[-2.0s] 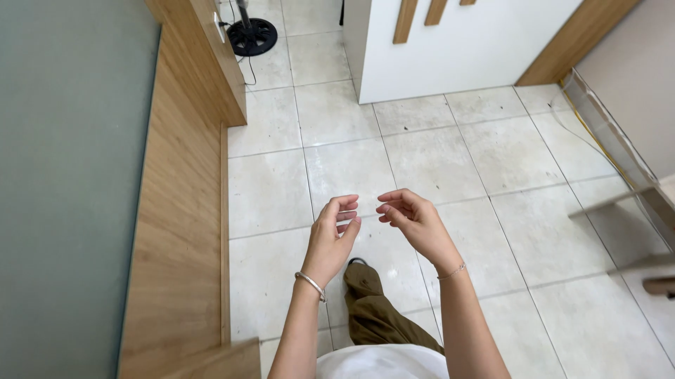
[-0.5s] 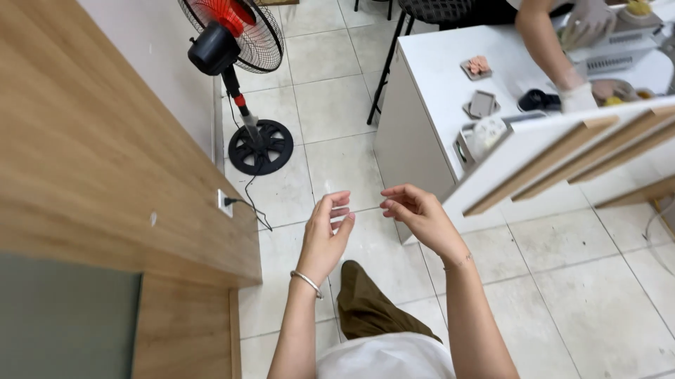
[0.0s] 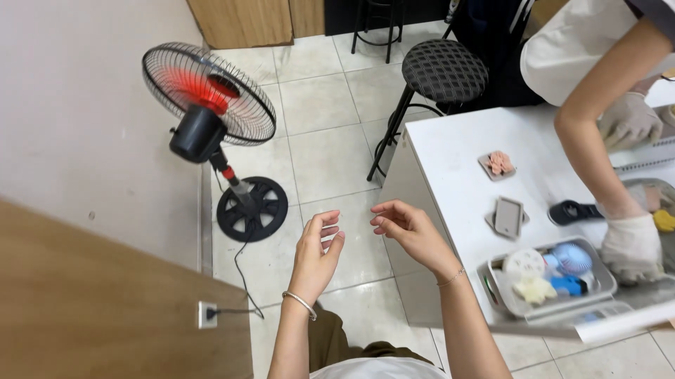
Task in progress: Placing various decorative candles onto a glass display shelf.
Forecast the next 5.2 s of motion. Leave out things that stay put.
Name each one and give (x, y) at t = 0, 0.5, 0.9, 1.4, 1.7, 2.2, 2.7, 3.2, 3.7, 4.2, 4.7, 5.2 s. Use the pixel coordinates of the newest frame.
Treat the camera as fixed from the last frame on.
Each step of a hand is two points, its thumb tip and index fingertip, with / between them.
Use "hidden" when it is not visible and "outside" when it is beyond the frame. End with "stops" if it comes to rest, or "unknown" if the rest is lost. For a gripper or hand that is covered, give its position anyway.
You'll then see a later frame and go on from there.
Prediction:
left hand: (343, 234)/(338, 216) (335, 71)/(336, 60) (357, 15)/(357, 3) outside outside outside outside outside outside outside outside outside
right hand: (380, 220)/(373, 213) (361, 70)/(358, 67) (377, 12)/(377, 11) outside outside outside outside outside outside outside outside outside

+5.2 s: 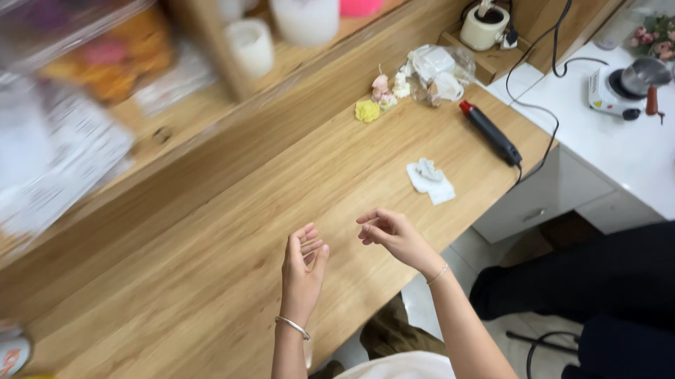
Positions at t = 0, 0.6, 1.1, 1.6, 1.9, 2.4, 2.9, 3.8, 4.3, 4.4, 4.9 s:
yellow flower candle: (367, 111) (367, 111) (367, 111) (370, 109) (385, 113) (404, 159) (400, 242) outside outside outside outside
left hand: (325, 245)/(311, 225) (383, 166)/(365, 155) (376, 131)/(351, 117) (379, 123)/(355, 113) (388, 129)/(365, 109) (414, 177)/(376, 155) (414, 248)/(369, 227) outside outside outside outside
right hand: (365, 225)/(358, 224) (411, 152)/(409, 138) (419, 163)/(413, 153) (412, 164)/(411, 155) (415, 165)/(412, 157) (419, 161)/(412, 159) (394, 216)/(364, 228) outside outside outside outside

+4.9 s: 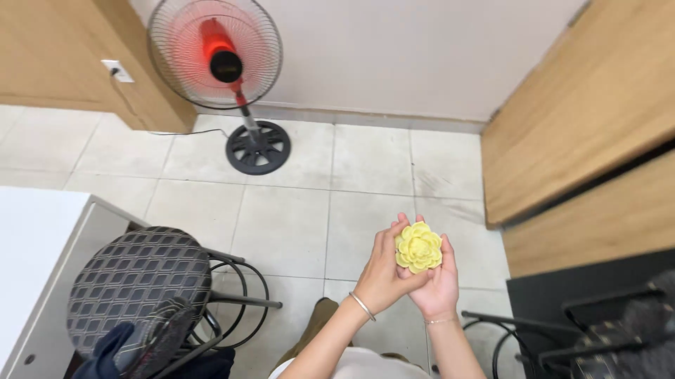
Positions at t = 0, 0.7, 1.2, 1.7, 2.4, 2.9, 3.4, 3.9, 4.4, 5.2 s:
yellow flower candle: (418, 247) (279, 113) (199, 86) (48, 40) outside outside outside outside outside outside
left hand: (429, 278)/(401, 222) (301, 121)/(252, 107) (219, 86)/(173, 88) (72, 40)/(13, 37) outside outside outside outside outside outside
right hand: (443, 237)/(419, 215) (290, 97)/(269, 87) (204, 72)/(180, 71) (60, 31)/(29, 25) outside outside outside outside outside outside

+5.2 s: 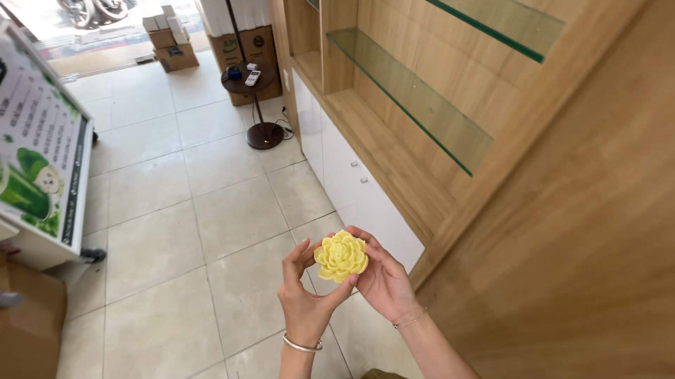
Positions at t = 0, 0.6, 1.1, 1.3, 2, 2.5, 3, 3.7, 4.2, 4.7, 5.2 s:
yellow flower candle: (341, 257) (310, 92) (341, 3) outside outside outside outside outside hidden hidden hidden
left hand: (355, 276)/(305, 240) (306, 100)/(297, 78) (327, 10)/outside outside outside outside outside (338, 3)/(351, 1) (325, 126)/(333, 137) (280, 253)/(290, 270) outside
right hand: (371, 243)/(349, 230) (311, 99)/(324, 83) (332, 14)/outside outside outside outside outside (357, 21)/(375, 19) (295, 146)/(307, 159) (247, 274)/(261, 284) outside

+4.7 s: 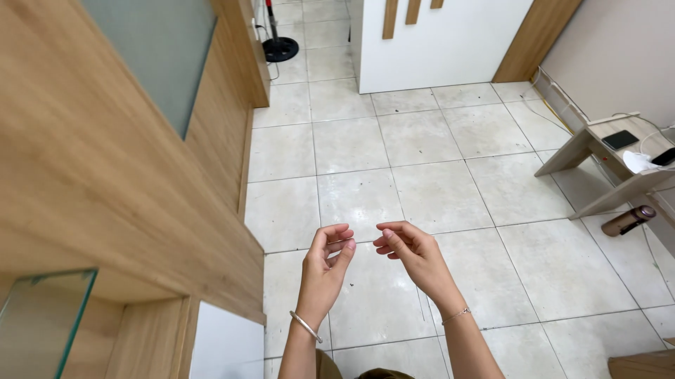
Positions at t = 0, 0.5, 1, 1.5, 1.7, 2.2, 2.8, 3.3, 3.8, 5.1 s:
left hand: (353, 243)/(348, 230) (317, 119)/(320, 117) (303, 55)/(289, 46) outside outside outside outside outside outside outside
right hand: (387, 231)/(376, 229) (344, 120)/(339, 119) (327, 48)/(324, 50) outside outside outside outside outside outside outside

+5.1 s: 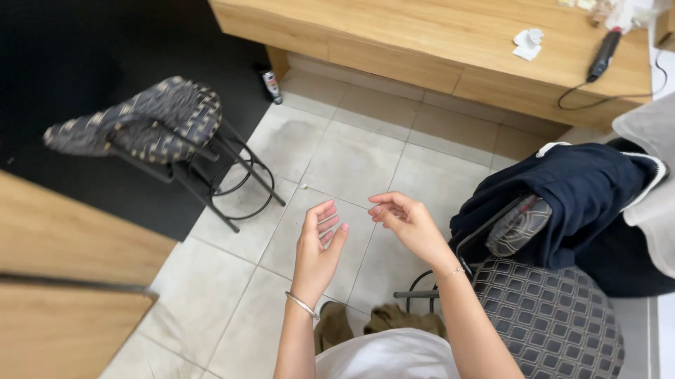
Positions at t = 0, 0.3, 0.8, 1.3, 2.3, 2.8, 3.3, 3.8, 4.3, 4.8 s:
left hand: (345, 226)/(330, 202) (349, 162)/(343, 147) (395, 51)/(393, 44) (453, 19)/(454, 16) outside (527, 2)/(522, 4) outside/(519, 2) (526, 3)/(519, 6) outside outside
right hand: (380, 212)/(371, 201) (384, 157)/(377, 148) (414, 70)/(421, 61) (476, 19)/(480, 19) (556, 5)/(555, 7) (566, 7)/(571, 3) outside outside outside outside

